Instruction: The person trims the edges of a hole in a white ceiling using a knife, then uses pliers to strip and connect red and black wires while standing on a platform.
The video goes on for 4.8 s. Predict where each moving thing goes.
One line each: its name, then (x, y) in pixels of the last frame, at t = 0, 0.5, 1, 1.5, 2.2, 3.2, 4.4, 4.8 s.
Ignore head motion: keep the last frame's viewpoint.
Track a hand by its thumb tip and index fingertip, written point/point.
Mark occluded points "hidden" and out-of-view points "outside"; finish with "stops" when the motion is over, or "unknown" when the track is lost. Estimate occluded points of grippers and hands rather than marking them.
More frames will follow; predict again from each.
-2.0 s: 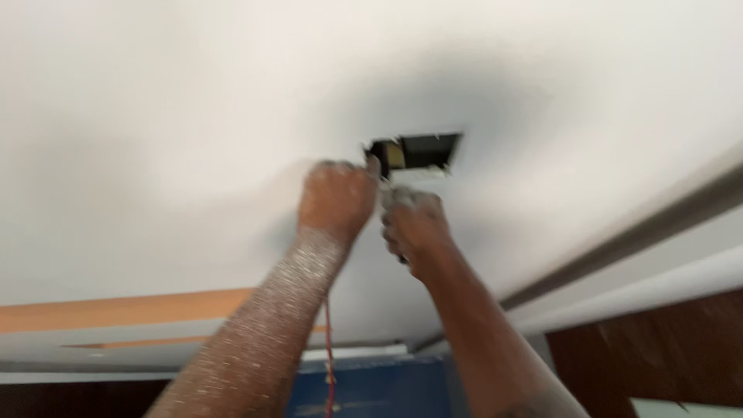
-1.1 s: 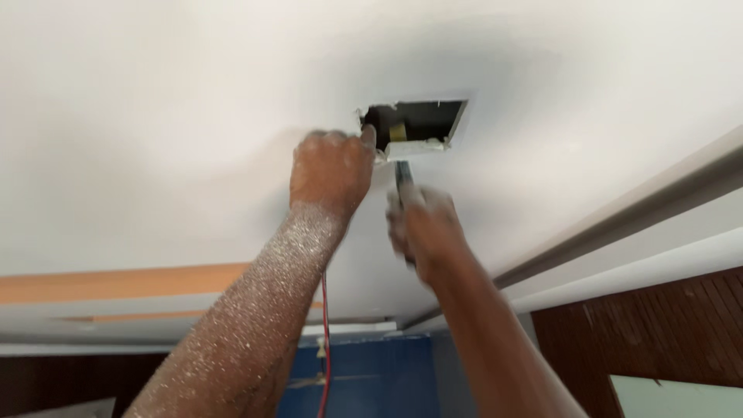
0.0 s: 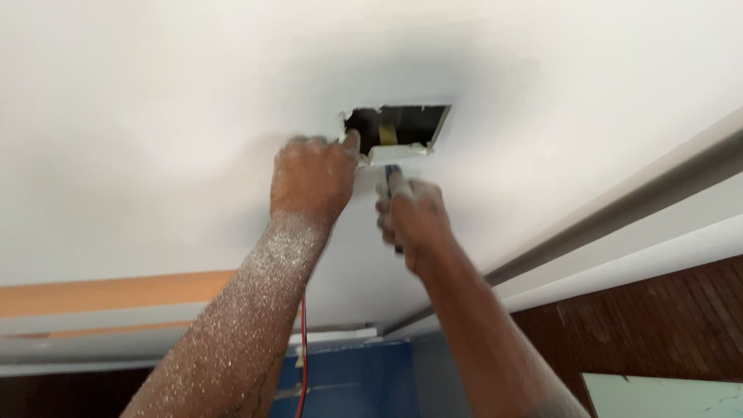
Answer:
yellow and black saw blade knife: (392, 176) (404, 192) (400, 171) (403, 168) (413, 158) (414, 170) (458, 221) (433, 210)
left hand: (339, 153)/(341, 139) (325, 153)/(326, 145) (331, 147)/(335, 134) (336, 147)/(334, 138) (344, 145)/(345, 131) (337, 144)/(338, 131) (323, 154)/(331, 132) (342, 155)/(336, 141)
right hand: (395, 182)/(380, 199) (402, 191)/(384, 211) (403, 181)/(388, 195) (402, 170)/(382, 190) (418, 158)/(404, 176) (427, 172)/(412, 194) (471, 243)/(453, 274) (451, 234)/(450, 260)

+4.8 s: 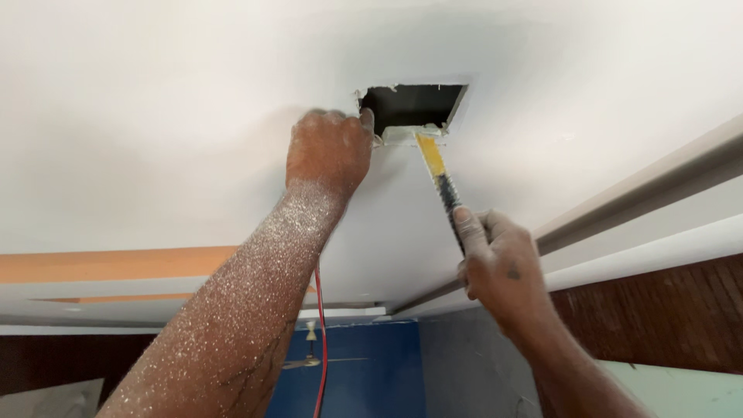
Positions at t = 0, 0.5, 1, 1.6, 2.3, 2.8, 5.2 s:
yellow and black saw blade knife: (447, 192) (486, 170) (467, 131) (458, 119) (452, 124) (438, 133) hidden
red and black wires: (323, 331) (335, 333) (336, 332) (333, 330) (319, 325) (306, 331) outside
left hand: (356, 134)/(351, 119) (362, 121)/(353, 109) (375, 126)/(352, 119) (384, 122)/(366, 123) (351, 124)/(331, 138) (340, 115)/(329, 109) outside
right hand: (464, 216)/(462, 243) (507, 210)/(516, 179) (482, 190)/(485, 144) (474, 173)/(477, 124) (460, 187)/(468, 141) (447, 197)/(449, 175) unknown

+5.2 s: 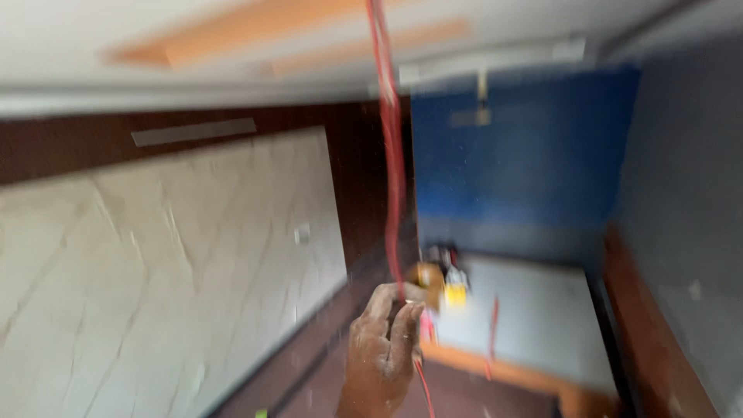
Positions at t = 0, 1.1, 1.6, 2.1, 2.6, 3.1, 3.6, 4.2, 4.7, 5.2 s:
red and black wires: (395, 197) outside outside outside outside outside outside outside outside outside
left hand: (413, 297)/(418, 291) outside outside outside outside outside outside outside outside outside

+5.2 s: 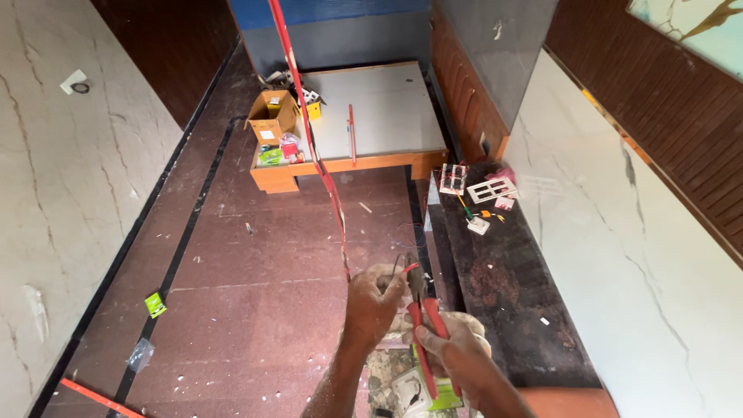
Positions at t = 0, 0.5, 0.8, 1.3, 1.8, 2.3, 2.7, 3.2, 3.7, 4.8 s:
red and black wires: (325, 176) (338, 190) (323, 189) (324, 196) (311, 195) (317, 195) (319, 197) (324, 193) (323, 191) (341, 194)
red-handled pliers: (424, 311) (430, 309) (426, 310) (431, 311) (430, 313) (437, 319) (444, 315) (435, 304) (434, 306) (445, 315)
left hand: (403, 276)/(401, 283) (408, 282)/(404, 287) (406, 280)/(402, 285) (411, 277)/(406, 282) (408, 282)/(400, 290) (416, 290)/(410, 300) (437, 309)/(411, 302) (421, 282)/(411, 280) (425, 283)/(406, 269) (409, 286)/(409, 282)
right hand: (419, 330)/(416, 333) (428, 336)/(432, 332) (426, 336)/(428, 333) (428, 335)/(427, 332) (429, 333)/(431, 324) (434, 332)/(443, 328) (447, 336)/(450, 328) (434, 322)/(435, 316) (434, 328)/(436, 323) (439, 342)/(438, 334)

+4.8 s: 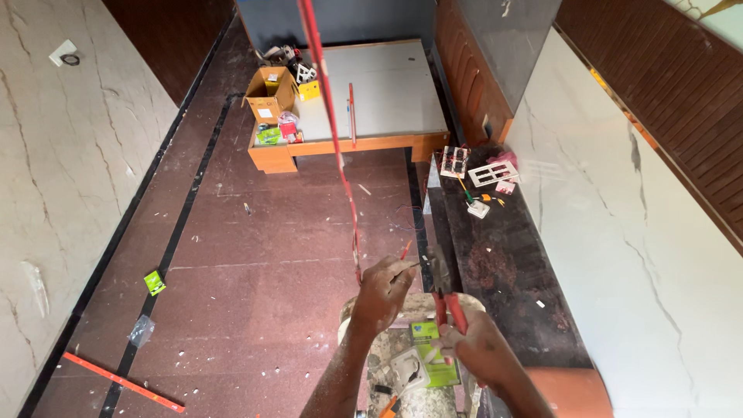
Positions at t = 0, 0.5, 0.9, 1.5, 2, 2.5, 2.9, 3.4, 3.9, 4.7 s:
red and black wires: (344, 174) (332, 184) (330, 187) (321, 192) (344, 185) (316, 192) (322, 193) (417, 228) (278, 391) (220, 293)
red-handled pliers: (446, 297) (433, 303) (431, 302) (432, 301) (436, 295) (436, 301) (409, 298) (409, 297) (405, 307) (405, 307)
green LED light box: (435, 356) (435, 356) (435, 356) (435, 356) (435, 356) (435, 356) (435, 356) (435, 356) (435, 356) (443, 342)
left hand: (411, 268)/(411, 264) (413, 276)/(412, 271) (409, 277)/(407, 277) (431, 295)/(412, 291) (417, 251)/(406, 246) (407, 270)/(391, 264) (401, 273)/(392, 267) (403, 336)/(403, 311) (412, 346)/(391, 304) (383, 370)/(384, 311)
right hand: (439, 323)/(439, 315) (432, 324)/(443, 326) (432, 324)/(440, 307) (433, 317)/(443, 321) (429, 292)/(422, 310) (417, 293)/(416, 283) (390, 303)/(398, 288) (400, 328)/(402, 301) (419, 394)/(429, 389) (411, 373)/(452, 403)

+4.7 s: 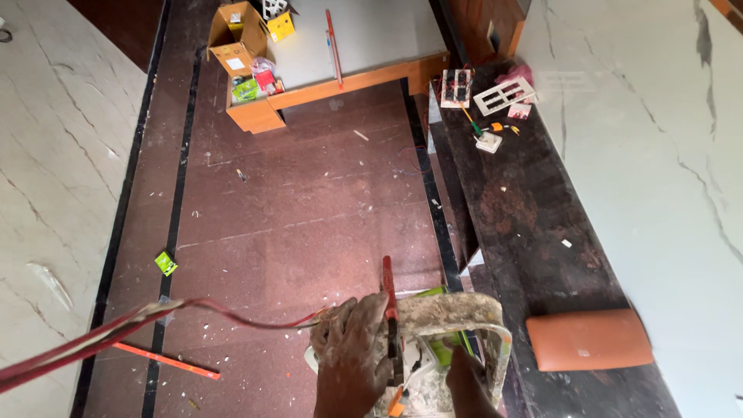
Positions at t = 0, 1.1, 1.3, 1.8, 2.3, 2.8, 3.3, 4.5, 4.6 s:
red and black wires: (174, 307) (298, 204) (295, 177) (286, 164) (293, 148) (345, 138) (370, 132) (348, 149) (408, 125)
green LED light box: (447, 346) (431, 402) (390, 345) (362, 354) (350, 343) (347, 348) (354, 350) (354, 334) (353, 340)
left hand: (387, 358)/(379, 295) (390, 255)/(404, 253) (374, 239)/(390, 239) (347, 248)/(369, 259) (327, 237)/(355, 256) (331, 247)/(363, 264) (341, 263)/(372, 247) (346, 273)/(340, 243) (355, 267)/(357, 255)
right hand: (425, 341)/(473, 365) (529, 249)/(511, 245) (490, 221)/(469, 212) (474, 224)/(457, 198) (479, 209)/(464, 176) (482, 205)/(464, 176) (495, 203)/(473, 179) (504, 185)/(480, 187) (502, 188)/(485, 180)

